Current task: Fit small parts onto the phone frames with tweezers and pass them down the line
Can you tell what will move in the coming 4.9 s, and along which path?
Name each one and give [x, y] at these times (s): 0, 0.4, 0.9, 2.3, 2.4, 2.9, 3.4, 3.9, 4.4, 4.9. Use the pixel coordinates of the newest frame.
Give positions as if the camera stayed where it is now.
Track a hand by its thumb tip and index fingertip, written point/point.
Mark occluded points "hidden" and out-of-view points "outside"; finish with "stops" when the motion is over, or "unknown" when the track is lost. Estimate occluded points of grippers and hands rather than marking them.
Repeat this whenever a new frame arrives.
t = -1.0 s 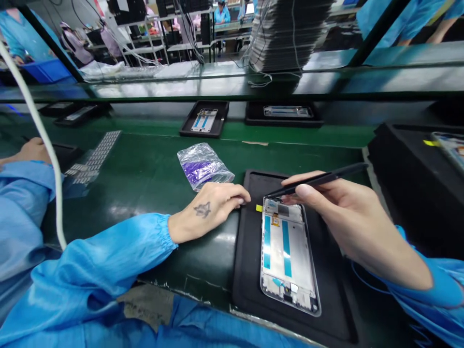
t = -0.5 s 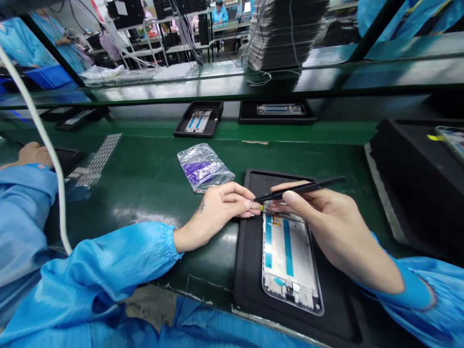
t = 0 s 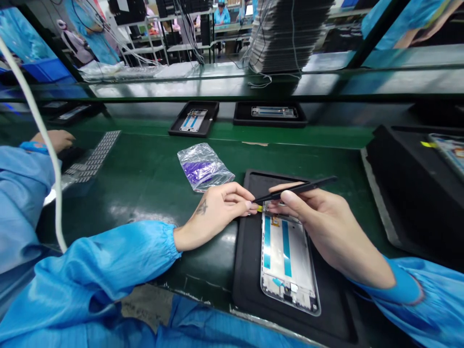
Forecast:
black tweezers: [294, 189] [295, 189] [305, 189] [316, 200] [316, 200] [320, 202] [316, 194] [317, 197] [332, 190] outside
black foam tray: [293, 253] [293, 253] [293, 253] [293, 253] [293, 253] [293, 253] [293, 253] [293, 253] [293, 253] [310, 266]
silver phone frame with blue strips: [288, 255] [288, 255] [288, 255] [302, 264] [302, 264] [302, 262] [300, 261] [300, 260] [298, 257] [319, 263]
left hand: [255, 203]/[255, 200] [255, 203]/[255, 200] [256, 200]/[257, 189] [293, 318]/[285, 316] [293, 318]/[284, 317] [291, 320]/[282, 315] [291, 319]/[282, 317] [290, 322]/[282, 317] [279, 307]/[269, 303] [282, 323]/[268, 317]
right hand: [278, 191]/[270, 189] [278, 190]/[270, 188] [286, 189]/[278, 188] [297, 202]/[288, 202] [297, 202]/[287, 202] [300, 206]/[291, 201] [299, 199]/[292, 196] [299, 201]/[291, 200] [310, 193]/[304, 191] [415, 194]/[394, 185]

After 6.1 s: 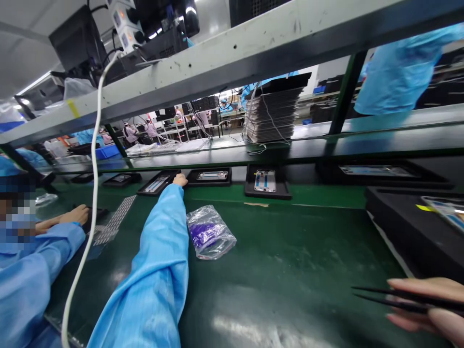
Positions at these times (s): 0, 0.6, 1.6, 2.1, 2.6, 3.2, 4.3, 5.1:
black tweezers: hidden [454, 299] [358, 276] [305, 257] [308, 259] [308, 263] [306, 264] [303, 265]
black foam tray: hidden [212, 185] outside outside stops
silver phone frame with blue strips: hidden [214, 181] outside [288, 338] outside stops

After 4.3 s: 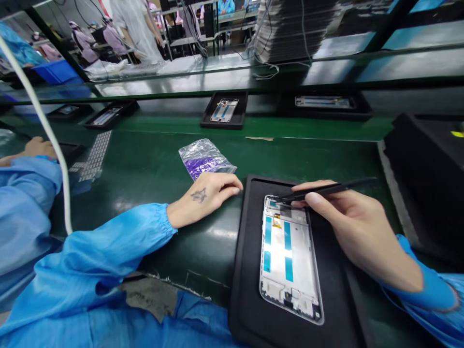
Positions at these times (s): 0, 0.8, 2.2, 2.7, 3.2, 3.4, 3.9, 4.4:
black tweezers: [326, 189] [321, 191] [317, 188] [314, 185] [341, 186] [338, 187] [323, 194] [320, 196]
silver phone frame with blue strips: [290, 256] [290, 256] [290, 256] [290, 256] [292, 258] [291, 257] [291, 256] [309, 263]
left hand: [239, 191]/[242, 195] [219, 193]/[221, 198] [267, 198]/[273, 204] [268, 197]/[275, 202] [276, 297]/[270, 296] [276, 286]/[269, 287] [284, 309]/[272, 308] outside/[300, 328]
right hand: [304, 192]/[293, 189] [301, 192]/[292, 189] [293, 193]/[286, 192] [291, 190]/[285, 192] [314, 189]/[307, 189] [314, 189]/[306, 188] [302, 196]/[291, 197] [303, 198]/[292, 197]

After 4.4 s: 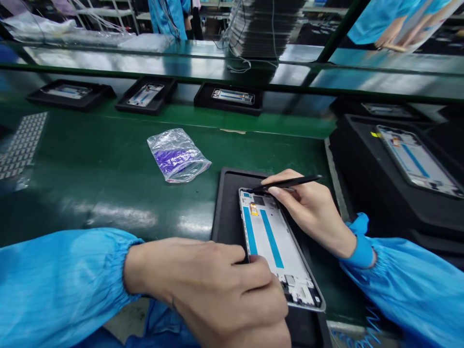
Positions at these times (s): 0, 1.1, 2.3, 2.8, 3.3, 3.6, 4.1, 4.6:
black tweezers: [285, 184] [284, 182] [283, 177] [283, 175] [282, 176] [283, 177] [283, 182] [339, 165]
silver phone frame with blue strips: [276, 246] [276, 248] [277, 250] [278, 251] [279, 252] [279, 251] [280, 254] [276, 242]
left hand: [276, 334]/[267, 306] outside/[274, 324] outside/[269, 327] outside/[267, 323] outside/[264, 320] outside/[265, 308] [269, 339]/[260, 313] [249, 295]/[240, 290]
right hand: [271, 186]/[262, 186] [269, 186]/[261, 185] [267, 182]/[261, 181] [268, 180]/[262, 179] [267, 180]/[262, 179] [267, 181]/[261, 179] [267, 186]/[260, 186] [314, 166]/[303, 162]

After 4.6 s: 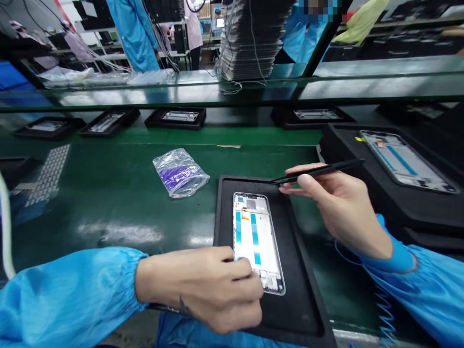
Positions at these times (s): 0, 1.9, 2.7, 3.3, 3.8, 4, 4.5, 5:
black tweezers: [318, 171] [365, 186] [318, 190] [299, 193] [258, 177] [260, 177] [269, 179] [263, 181]
silver phone frame with blue strips: [257, 241] [160, 122] stops
black foam tray: [176, 118] hidden [274, 254] [267, 255] stops
silver phone frame with blue strips: [180, 116] hidden [265, 217] [261, 247] [259, 253] stops
right hand: [296, 174]/[288, 170] [342, 187]/[324, 186] [307, 190]/[294, 187] [282, 196]/[276, 197] [245, 179]/[242, 179] [247, 179]/[243, 180] [255, 182]/[249, 182] [250, 184]/[244, 183]

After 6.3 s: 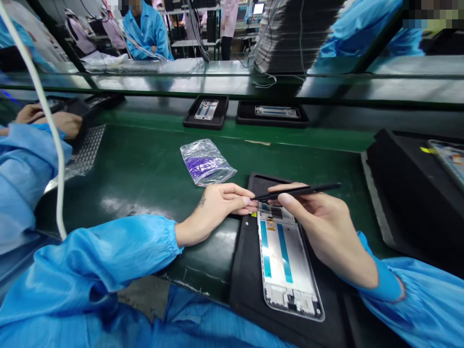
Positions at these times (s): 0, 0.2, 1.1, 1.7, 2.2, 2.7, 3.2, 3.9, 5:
black tweezers: [296, 192] [297, 190] [330, 193] [321, 189] [326, 185] [311, 192] [306, 196] [307, 189] [328, 184]
silver phone frame with blue strips: [288, 258] [288, 258] [287, 254] [284, 245] [287, 247] [297, 249] [296, 251] [295, 254] [283, 245]
left hand: [257, 197]/[255, 194] [258, 198]/[257, 195] [281, 312]/[263, 305] [264, 291]/[260, 290] [269, 288]/[273, 281] [279, 282]/[279, 280] [278, 273]/[273, 281] [280, 266]/[284, 279] [263, 285]/[273, 287]
right hand: [277, 191]/[267, 190] [277, 190]/[270, 191] [308, 193]/[297, 193] [303, 190]/[293, 189] [308, 186]/[300, 184] [293, 193]/[286, 198] [291, 198]/[282, 195] [290, 192]/[283, 192] [309, 183]/[301, 180]

